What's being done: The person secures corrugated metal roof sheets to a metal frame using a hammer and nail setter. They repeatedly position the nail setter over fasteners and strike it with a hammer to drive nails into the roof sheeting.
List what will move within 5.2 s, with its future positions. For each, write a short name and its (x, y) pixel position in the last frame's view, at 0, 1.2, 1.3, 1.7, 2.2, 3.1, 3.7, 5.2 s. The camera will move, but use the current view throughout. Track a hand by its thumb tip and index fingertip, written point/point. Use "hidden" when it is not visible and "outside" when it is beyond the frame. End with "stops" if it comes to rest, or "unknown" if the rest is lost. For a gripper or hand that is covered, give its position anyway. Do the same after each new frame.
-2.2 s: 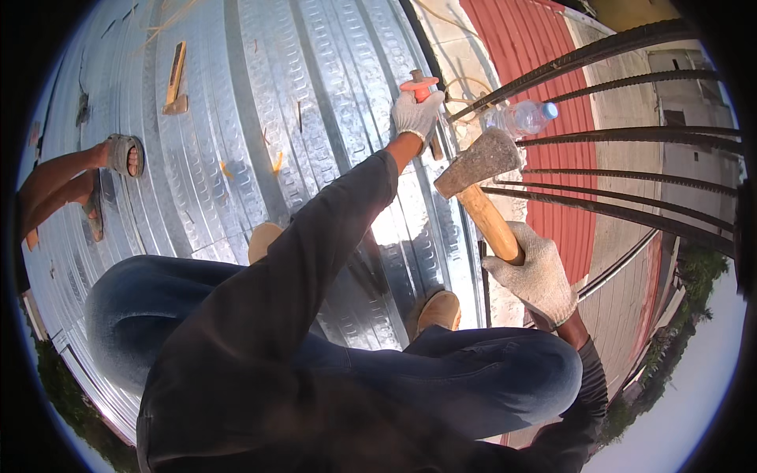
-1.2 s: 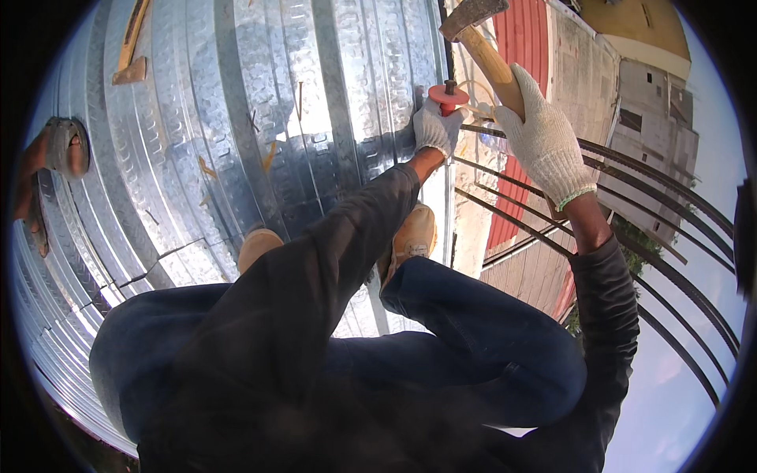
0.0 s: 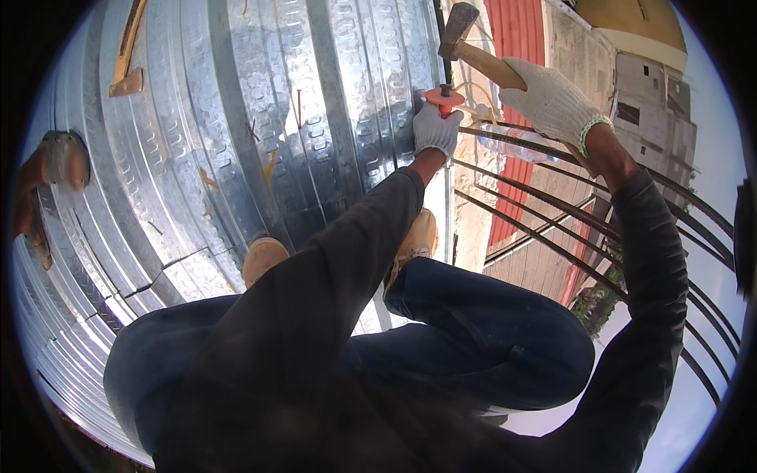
wooden-handled hatchet: (497, 71) (488, 57) (482, 86) (484, 73) (489, 71) (523, 88) (496, 54) (489, 206)
chisel with orange hand guard: (442, 115) (440, 116) (438, 115) (440, 116) (445, 126) (435, 111) (432, 111) (435, 72)
left hand: (458, 113)/(444, 97) (457, 113)/(444, 99) (453, 113)/(440, 99) (453, 112)/(444, 99) (460, 127)/(451, 106) (452, 109)/(435, 88) (443, 111)/(430, 100) (446, 61)/(439, 59)
right hand: (506, 86)/(507, 62) (490, 80)/(494, 53) (488, 100)/(490, 82) (491, 93)/(492, 69) (503, 100)/(503, 64) (540, 111)/(533, 80) (498, 82)/(499, 65) (473, 240)/(491, 223)

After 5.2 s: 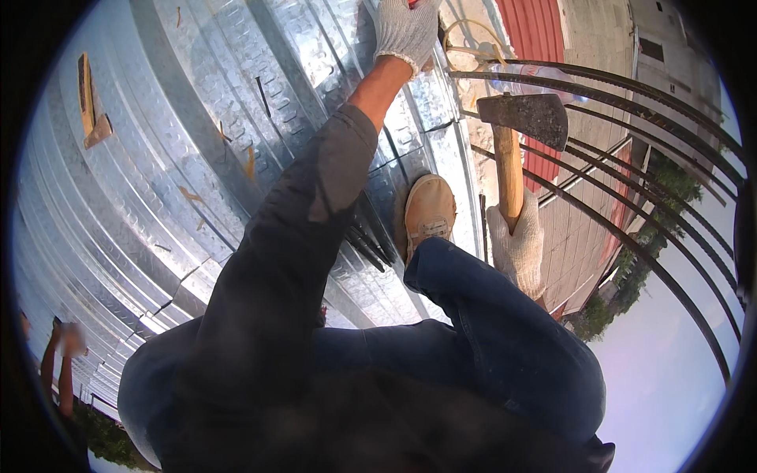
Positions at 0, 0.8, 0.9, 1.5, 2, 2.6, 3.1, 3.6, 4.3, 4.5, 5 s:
wooden-handled hatchet: (511, 166) (459, 150) (482, 157) (446, 163) (470, 173) (474, 195) (481, 176) (558, 31) (544, 6) (488, 43) outside
chisel with orange hand guard: (419, 18) (401, 24) (401, 30) (426, 57) (432, 64) (434, 77) (437, 65) (448, 63) (453, 75) (452, 72) (442, 69)
left hand: (428, 3)/(420, 3) (406, 12)/(398, 10) (415, 16)/(405, 14) (453, 63)/(443, 60) (460, 69)/(449, 68) (457, 73)/(448, 70) (462, 65)/(446, 47) (471, 70)/(451, 41) (476, 79)/(459, 58) (475, 76)/(458, 59) (458, 77)/(441, 63)
right hand: (495, 208)/(516, 185) (457, 181)/(468, 176) (463, 184)/(474, 178) (451, 195)/(462, 190) (459, 205)/(471, 200) (463, 229)/(473, 226) (472, 214)/(480, 209) (547, 75)/(570, 18) (539, 36)/outside (527, 56)/(513, 7) (505, 13)/outside

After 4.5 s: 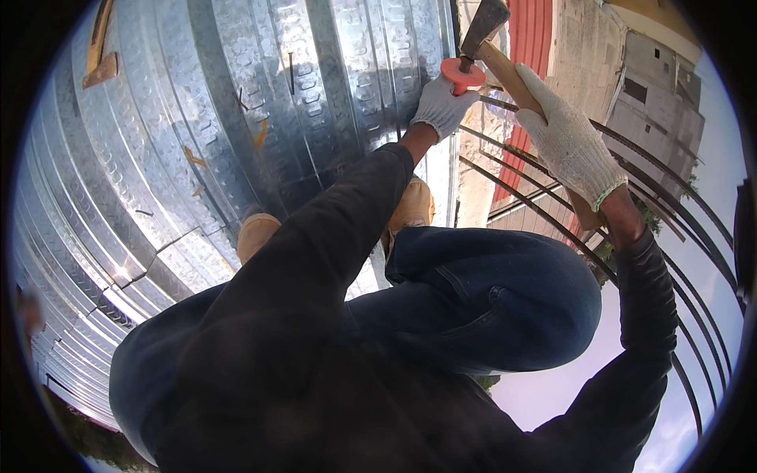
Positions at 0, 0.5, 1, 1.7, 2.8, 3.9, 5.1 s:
wooden-handled hatchet: (509, 77) (539, 31) (497, 69) (495, 67) (567, 198) (465, 168) (435, 215)
chisel with orange hand guard: (458, 88) (448, 82) (453, 84) (453, 86) (479, 131) (451, 76) (436, 97)
left hand: (478, 96)/(465, 77) (462, 93)/(447, 76) (466, 91)/(454, 72) (468, 90)/(455, 77) (492, 140)/(493, 116) (482, 103)/(470, 86) (462, 100)/(454, 95)
right hand: (538, 96)/(538, 54) (530, 58)/(535, 20) (519, 76)/(514, 35) (513, 80)/(511, 37) (526, 231)/(556, 215) (444, 187)/(447, 189) (423, 244)/(427, 245)

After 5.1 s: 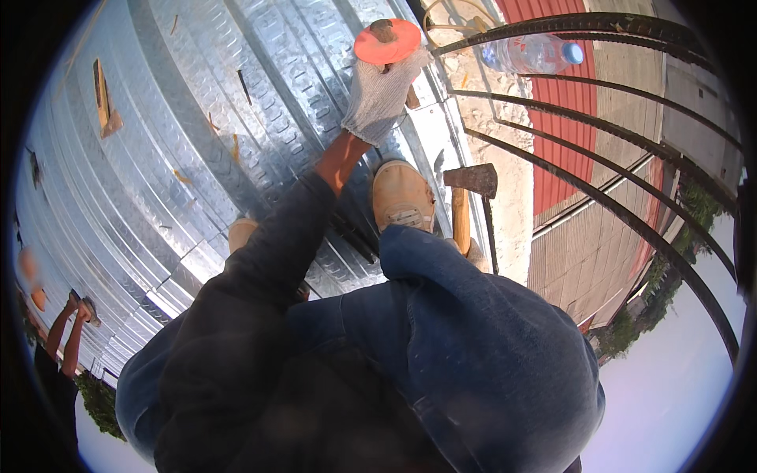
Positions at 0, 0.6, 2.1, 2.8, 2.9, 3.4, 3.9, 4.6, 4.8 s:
wooden-handled hatchet: (462, 207) (485, 96) outside outside outside outside (435, 9) outside outside
chisel with orange hand guard: (394, 61) (401, 55) (437, 51) (433, 51) (429, 48) (427, 47) (431, 50) (420, 56) (409, 46)
left hand: (425, 56)/(418, 54) (419, 42)/(411, 33) (443, 49)/(432, 41) (442, 49)/(431, 48) (436, 49)/(421, 43) (440, 48)/(428, 44) (445, 47)/(434, 44) (431, 49)/(426, 49) (415, 41)/(403, 32)
right hand: (448, 241)/(457, 243) (472, 158)/(495, 128) outside outside outside outside (459, 30)/outside outside outside

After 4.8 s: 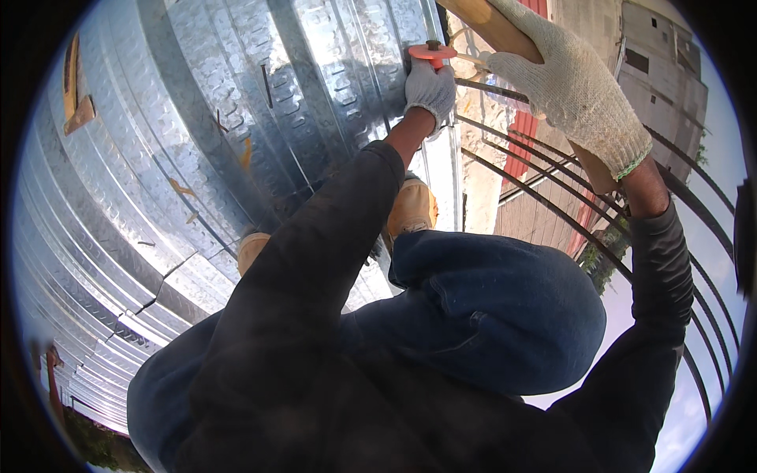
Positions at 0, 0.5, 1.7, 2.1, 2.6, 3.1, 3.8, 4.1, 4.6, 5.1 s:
wooden-handled hatchet: (497, 30) (500, 41) (581, 108) (572, 86) (562, 123) (483, 169) (459, 167) (471, 167) (435, 151) (477, 219)
chisel with orange hand guard: (434, 69) (448, 78) (443, 75) (454, 79) (461, 89) (438, 50) (381, 35) (409, 47) (423, 66) (438, 103)
left hand: (441, 67)/(430, 53) (463, 79)/(447, 62) (461, 75)/(452, 69) (469, 77)/(463, 65) (476, 95)/(468, 77) (450, 50)/(438, 35) (410, 40)/(404, 27) (433, 55)/(429, 45) (457, 67)/(451, 69) (474, 107)/(464, 114)
right hand: (568, 53)/outside (506, 70)/(496, 14) (533, 65)/(541, 30) (534, 82)/(540, 48) (559, 130)/(564, 94) (467, 217)/(496, 189) (446, 194)/(459, 187) (456, 192)/(468, 184) (437, 185)/(449, 180) (456, 244)/(458, 246)

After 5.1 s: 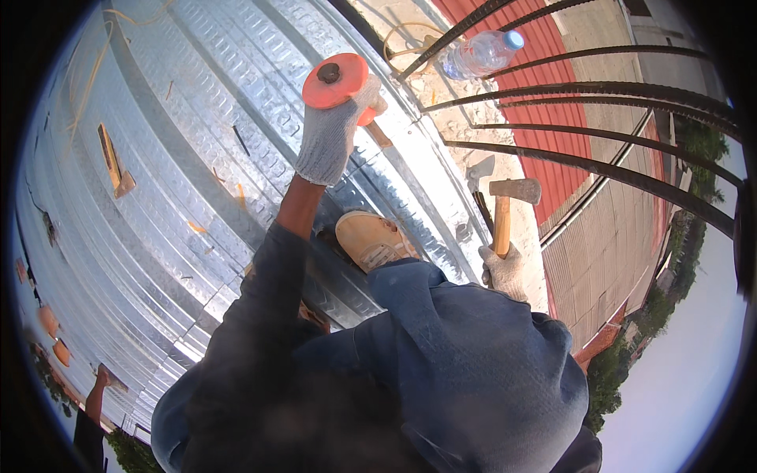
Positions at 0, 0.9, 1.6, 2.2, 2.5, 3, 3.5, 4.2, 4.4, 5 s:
wooden-handled hatchet: (504, 215) (313, 174) (316, 238) stops
chisel with orange hand guard: (355, 104) (186, 136) (169, 176) (187, 215) (187, 223) (178, 221) (183, 236) stops
long dark nail: (241, 140) hidden hidden hidden hidden hidden hidden (194, 82) (199, 68) (250, 192)
short dark nail: (187, 277) (187, 277) (187, 277) (187, 277) (187, 277) (187, 277) (187, 277) (199, 280) (174, 278) (234, 215)
left hand: (370, 88)/(367, 100) (210, 98)/(213, 101) (195, 155)/(185, 156) (202, 210)/(199, 204) (205, 218)/(198, 209) (211, 211)/(199, 196) (171, 269)/(166, 266) (206, 286)/(205, 280) (177, 271)/(177, 270) (244, 209)/(250, 197)
right hand: (482, 249)/(488, 251) (345, 221)/(341, 182) (235, 145)/(248, 132) (232, 182)/(232, 176) (236, 191)/(237, 186) (232, 188)/(234, 180) (207, 131)/(208, 126) (193, 82)/(200, 73) (194, 76)/(204, 68) (251, 198)/(248, 205)

